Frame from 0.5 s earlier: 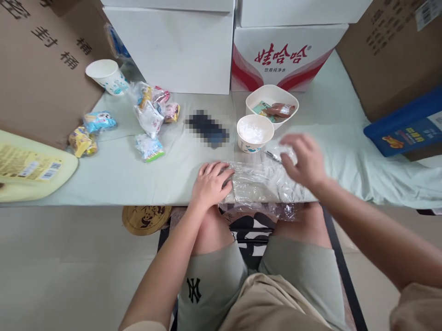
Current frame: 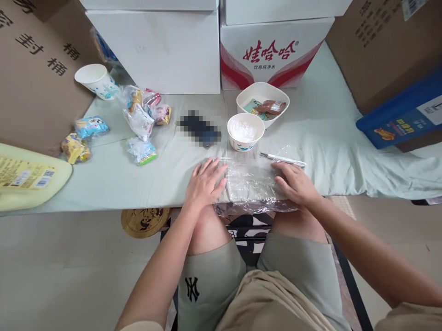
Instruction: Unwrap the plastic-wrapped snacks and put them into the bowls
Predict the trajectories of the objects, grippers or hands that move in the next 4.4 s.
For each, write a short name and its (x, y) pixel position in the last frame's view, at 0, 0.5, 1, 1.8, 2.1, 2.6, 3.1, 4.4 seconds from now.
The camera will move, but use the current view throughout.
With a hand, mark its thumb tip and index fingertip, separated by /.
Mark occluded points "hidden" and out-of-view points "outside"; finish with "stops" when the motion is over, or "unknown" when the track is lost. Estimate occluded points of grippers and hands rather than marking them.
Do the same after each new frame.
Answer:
clear plastic wrap: (253, 184) (253, 184) (253, 181) (263, 188) (259, 169) (255, 176) (255, 173) (256, 170)
left hand: (224, 179)/(227, 167) (225, 183)/(226, 168) (222, 180)/(226, 163) (224, 173)/(223, 176) (214, 151)/(206, 159) (227, 170)/(220, 160) (222, 169)/(215, 155) (211, 157)/(201, 145)
right hand: (277, 176)/(271, 166) (272, 178)/(268, 165) (273, 179)/(267, 170) (294, 171)/(292, 174) (295, 153)/(294, 150) (280, 157)/(282, 156) (285, 160)/(286, 155) (292, 159)/(294, 156)

